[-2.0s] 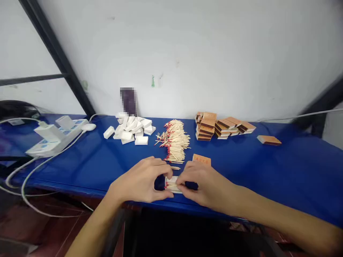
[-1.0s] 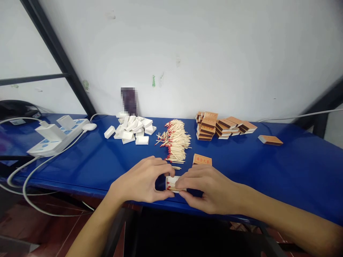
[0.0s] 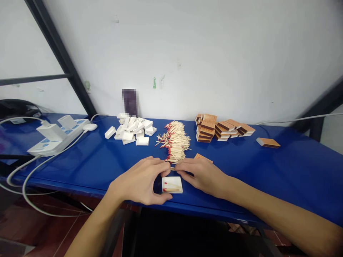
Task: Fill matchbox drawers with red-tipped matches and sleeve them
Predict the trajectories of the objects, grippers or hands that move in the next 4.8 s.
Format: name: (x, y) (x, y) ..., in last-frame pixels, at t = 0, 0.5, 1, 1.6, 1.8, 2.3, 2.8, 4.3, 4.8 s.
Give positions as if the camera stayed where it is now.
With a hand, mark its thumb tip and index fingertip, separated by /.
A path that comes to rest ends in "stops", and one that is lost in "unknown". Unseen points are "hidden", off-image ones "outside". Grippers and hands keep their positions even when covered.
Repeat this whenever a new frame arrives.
few red-tipped matches: (174, 168) (177, 172) (172, 182) (173, 185) hidden hidden hidden hidden hidden
left hand: (169, 196)/(162, 181) (169, 195)/(162, 183) (170, 197)/(161, 180) (171, 197)/(169, 186) (171, 197)/(168, 188) (171, 196)/(167, 188) (170, 195)/(163, 183) (164, 166)/(166, 163) (164, 167)/(174, 161)
right hand: (180, 172)/(175, 175) (185, 172)/(178, 174) (184, 182)/(178, 187) (180, 182)/(176, 187) (184, 174)/(178, 178) (185, 173)/(180, 176) (189, 173)/(186, 172) (184, 166)/(181, 166) (184, 167)/(180, 168)

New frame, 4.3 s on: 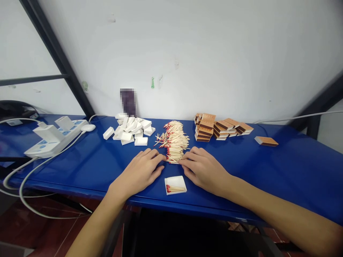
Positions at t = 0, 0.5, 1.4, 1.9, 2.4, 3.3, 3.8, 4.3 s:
left hand: (163, 166)/(165, 163) (163, 167)/(173, 161) (165, 167)/(168, 167) (164, 167)/(170, 164) (164, 168)/(170, 164) (164, 168)/(173, 161) (164, 168)/(172, 162) (161, 170)/(175, 173)
right hand: (184, 166)/(180, 165) (183, 167)/(179, 168) (183, 167)/(181, 168) (184, 166)/(183, 168) (186, 165)/(183, 167) (185, 168)/(183, 170) stops

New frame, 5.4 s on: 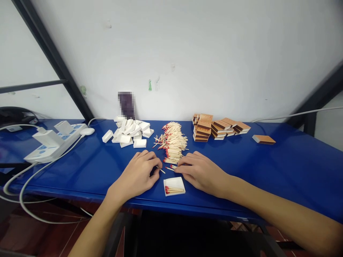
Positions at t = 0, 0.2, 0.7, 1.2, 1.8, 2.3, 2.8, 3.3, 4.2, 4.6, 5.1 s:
small bunch of red-tipped matches: (173, 168) (172, 169) (172, 170) (172, 169) (171, 172) (175, 171) (175, 171) (173, 171) (174, 176) stops
left hand: (157, 168)/(160, 170) (161, 169)/(169, 169) (164, 170)/(167, 171) (167, 170)/(173, 166) (162, 165)/(168, 161) (176, 197)/(170, 179) (171, 188)/(172, 178) (161, 167)/(166, 168) (162, 168)/(167, 165) stops
right hand: (182, 171)/(176, 174) (182, 171)/(176, 174) (181, 170)/(180, 173) (178, 170)/(176, 173) (178, 173)/(177, 175) (182, 166)/(174, 165) (183, 166)/(175, 167) (184, 169)/(176, 172) (182, 172)/(176, 176) (183, 167)/(174, 165) (183, 168)/(175, 169)

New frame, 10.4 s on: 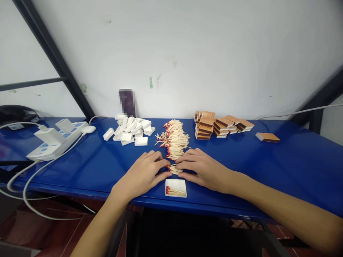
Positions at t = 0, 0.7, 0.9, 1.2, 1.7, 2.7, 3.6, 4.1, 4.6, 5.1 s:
small bunch of red-tipped matches: (174, 170) (173, 169) (173, 169) (173, 168) (173, 167) (172, 168) (174, 183) (174, 187) stops
left hand: (171, 173)/(171, 167) (167, 170)/(173, 167) (165, 168)/(171, 167) (167, 168)/(175, 167) (172, 171)/(173, 167) (171, 169)/(171, 170) stops
right hand: (179, 174)/(176, 172) (181, 170)/(177, 173) (180, 170)/(176, 173) (180, 170)/(174, 172) (179, 170)/(175, 173) (178, 169)/(175, 173) (183, 179)/(177, 185) (180, 186)/(180, 194) (181, 175)/(179, 181) (178, 169)/(178, 173)

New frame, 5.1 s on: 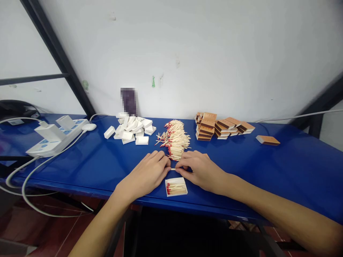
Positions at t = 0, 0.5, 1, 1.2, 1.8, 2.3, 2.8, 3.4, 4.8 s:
couple of red-tipped matches: (173, 169) (175, 167) (174, 181) hidden hidden hidden hidden hidden hidden
left hand: (171, 167)/(168, 170) (166, 160)/(170, 160) (173, 194)/(176, 179) (172, 191)/(175, 178) (171, 191)/(175, 178) (172, 191)/(176, 178) (172, 191)/(176, 179) (171, 191)/(176, 184) (174, 178)/(173, 164)
right hand: (178, 169)/(178, 173) (184, 168)/(183, 171) (183, 182)/(182, 185) (184, 177)/(182, 180) (186, 176)/(183, 180) (187, 178)/(183, 182) (190, 179)/(188, 183) (187, 180)/(184, 183) (188, 163)/(187, 164)

